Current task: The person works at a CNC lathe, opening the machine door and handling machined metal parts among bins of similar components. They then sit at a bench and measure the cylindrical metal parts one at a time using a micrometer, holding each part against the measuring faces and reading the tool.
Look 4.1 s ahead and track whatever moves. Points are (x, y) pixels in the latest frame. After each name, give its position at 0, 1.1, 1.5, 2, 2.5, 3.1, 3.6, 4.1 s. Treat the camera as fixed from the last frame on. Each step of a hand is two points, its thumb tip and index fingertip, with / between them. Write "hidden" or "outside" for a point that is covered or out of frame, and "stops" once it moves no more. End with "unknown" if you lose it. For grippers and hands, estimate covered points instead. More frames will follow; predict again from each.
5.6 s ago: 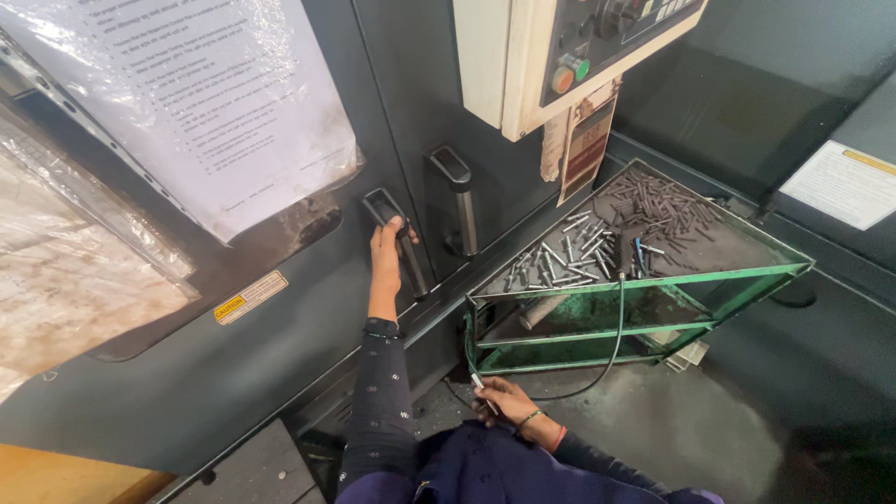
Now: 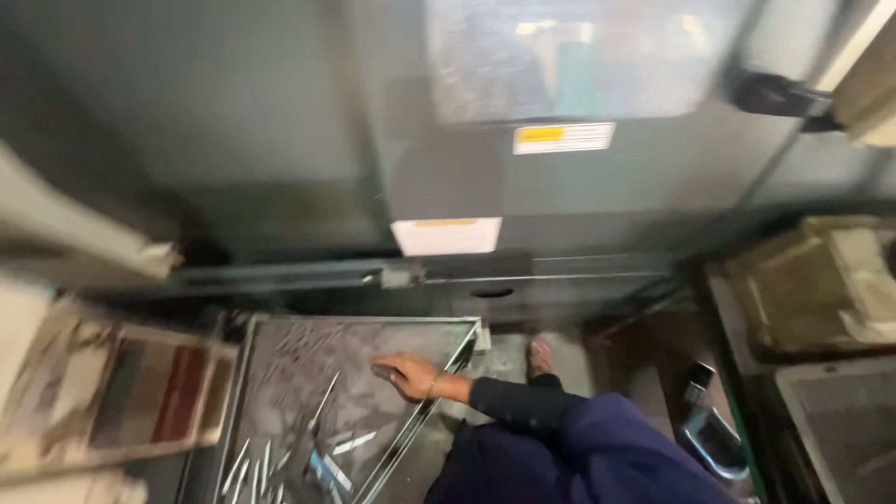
dark sliding door with wet window: (567, 84) (534, 87) (492, 85) (389, 78) (269, 138) (257, 151) (335, 87) (335, 87)
small dark metal pin: (381, 370) (693, 301) (681, 332) (816, 97) (773, 76) (761, 79) (750, 106) (739, 132)
right hand: (387, 375)/(369, 357) (643, 320)/(652, 303) (639, 353)/(653, 340) (740, 169)/(764, 155) (733, 160)/(756, 152) (733, 168)/(753, 163) (725, 188)/(744, 181) (716, 211)/(748, 197)

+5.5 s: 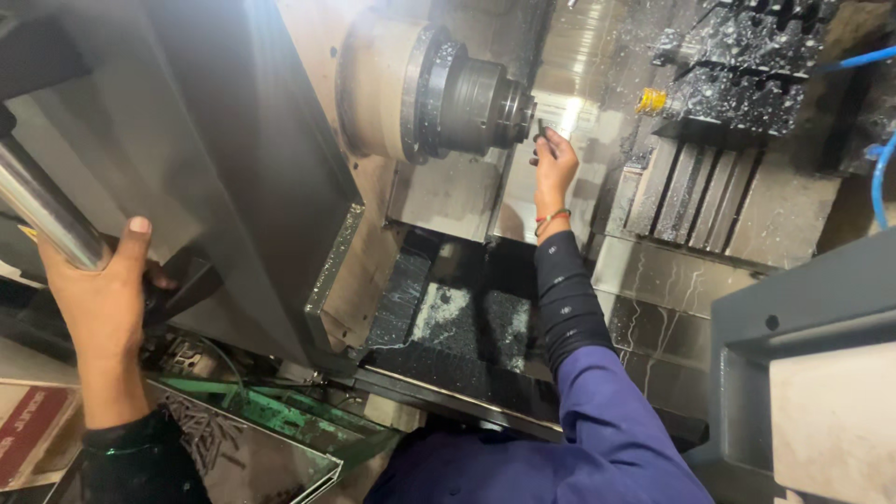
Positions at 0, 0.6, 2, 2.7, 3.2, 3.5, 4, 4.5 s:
dark sliding door with wet window: (161, 168) (137, 154) hidden (454, 224) (537, 191) (458, 223) (491, 208) (491, 208)
small dark metal pin: (540, 130) (534, 126) (517, 173) hidden hidden hidden hidden hidden
small machined metal pin: hidden hidden hidden (498, 334) (569, 365) (600, 406) outside outside
left hand: (138, 225)/(88, 219) (120, 220)/(92, 227) unknown
right hand: (538, 132)/(544, 121) (537, 124)/(545, 105) outside outside (558, 502)/(559, 474) (497, 483)/(496, 466) (425, 463)/(413, 449) outside

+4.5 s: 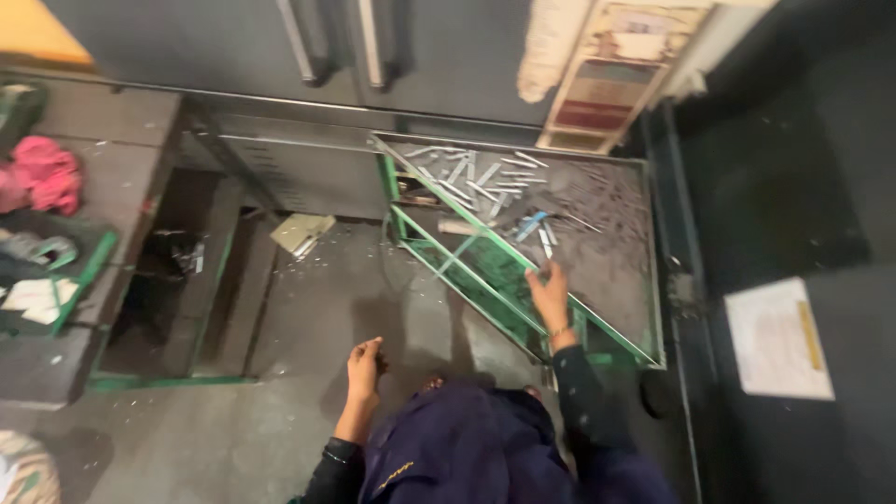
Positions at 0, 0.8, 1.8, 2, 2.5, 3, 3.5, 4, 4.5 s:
small machined metal pin: (361, 349) hidden (330, 309) (333, 308) (342, 306) (362, 330) (518, 378) outside outside
air blow gun with hose: (528, 224) (532, 206) (423, 331) (425, 332) (448, 285) (550, 227) (547, 236) stops
left hand: (379, 330)/(381, 334) (325, 343)/(331, 342) (308, 286)/(308, 278) (311, 286)/(313, 277) (327, 286)/(330, 277) (357, 304)/(372, 305) (522, 374)/(530, 367) (538, 420)/(541, 425) (551, 424)/(551, 429)
right hand: (521, 257)/(546, 243) (505, 214)/(551, 195) (442, 348)/(425, 324) (444, 349)/(427, 326) (451, 296)/(448, 269) (524, 209)/(573, 213) (500, 383)/(514, 377) outside outside

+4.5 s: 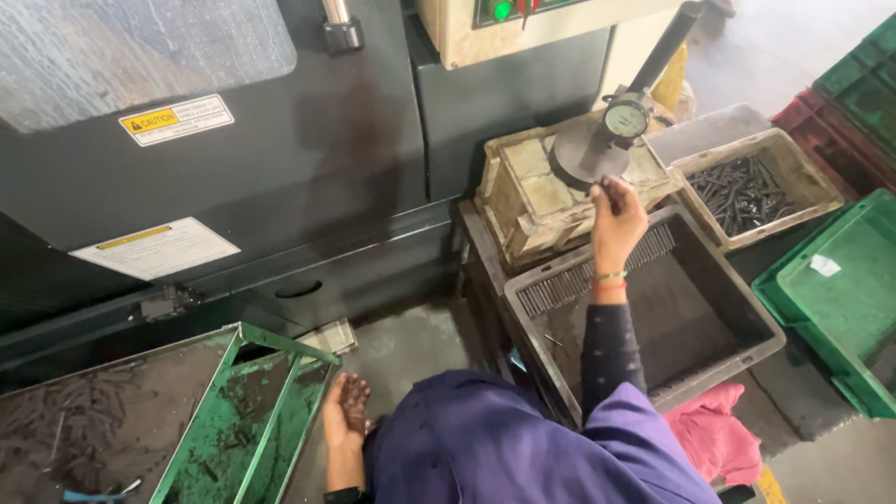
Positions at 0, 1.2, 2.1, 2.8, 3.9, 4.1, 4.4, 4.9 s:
small machined metal pin: (605, 185) (612, 160) (622, 165) (674, 268) hidden hidden hidden hidden
left hand: (342, 370)/(350, 365) (365, 381)/(369, 372) (363, 377)/(367, 370) (372, 365)/(382, 366) (357, 400)/(359, 391) (335, 431)/(336, 421) outside outside
right hand: (594, 188)/(606, 178) (601, 155)/(612, 146) (616, 162)/(628, 153) (671, 261)/(685, 254) (563, 254)/(577, 256) (481, 265)/(493, 260) (344, 426)/(339, 406) outside

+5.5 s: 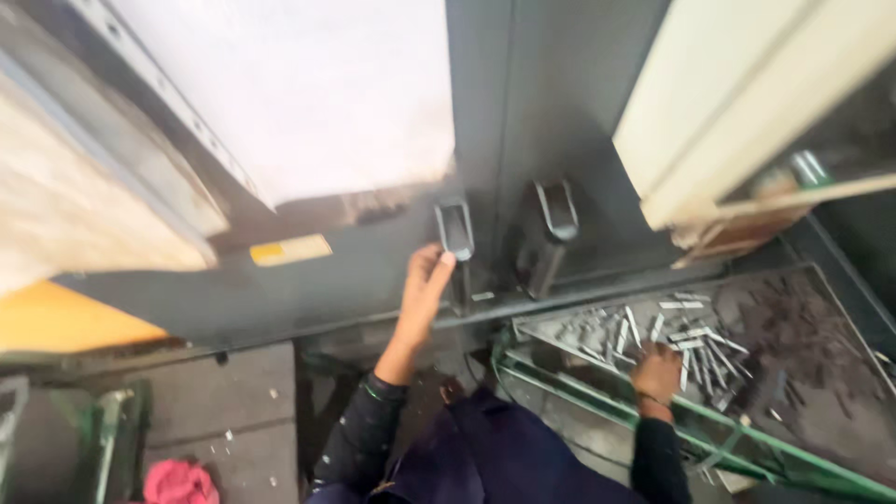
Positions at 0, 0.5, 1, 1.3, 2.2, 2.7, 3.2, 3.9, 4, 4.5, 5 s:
grey sliding door with paper sheets: (273, 182) (291, 186) (171, 222) (14, 253) outside outside outside outside outside outside outside
narrow grey sliding door with handle: (567, 147) (567, 147) (578, 176) (550, 170) (609, 188) (609, 188) (609, 188) hidden hidden hidden (595, 161)
shiny steel pin: hidden (653, 409) (482, 390) (459, 337) (457, 300) (377, 206) (337, 177) (298, 124) (295, 123) (280, 114) (272, 119)
turned steel pin: hidden hidden hidden (289, 121) (289, 120) (179, 331) (101, 338) (102, 337) (101, 336) (110, 320) (123, 307)
left hand: (446, 261)/(445, 251) (491, 258)/(497, 280) (386, 275)/(404, 291) (189, 318)/(229, 313) (318, 138)/(311, 120) (195, 312)/(191, 316) (119, 333)/(132, 342) (116, 337)/(137, 346) (116, 336)/(136, 345) (140, 317)/(138, 328) (163, 288)/(156, 297)
right hand: (635, 348)/(641, 324) (667, 383)/(669, 386) (488, 395)/(496, 372) (470, 346)/(471, 324) (469, 314)/(469, 303) (402, 221)/(399, 211) (346, 179)/(349, 173) (296, 130)/(298, 125) (295, 131)/(294, 125) (298, 126)/(286, 122) (406, 212)/(399, 195)

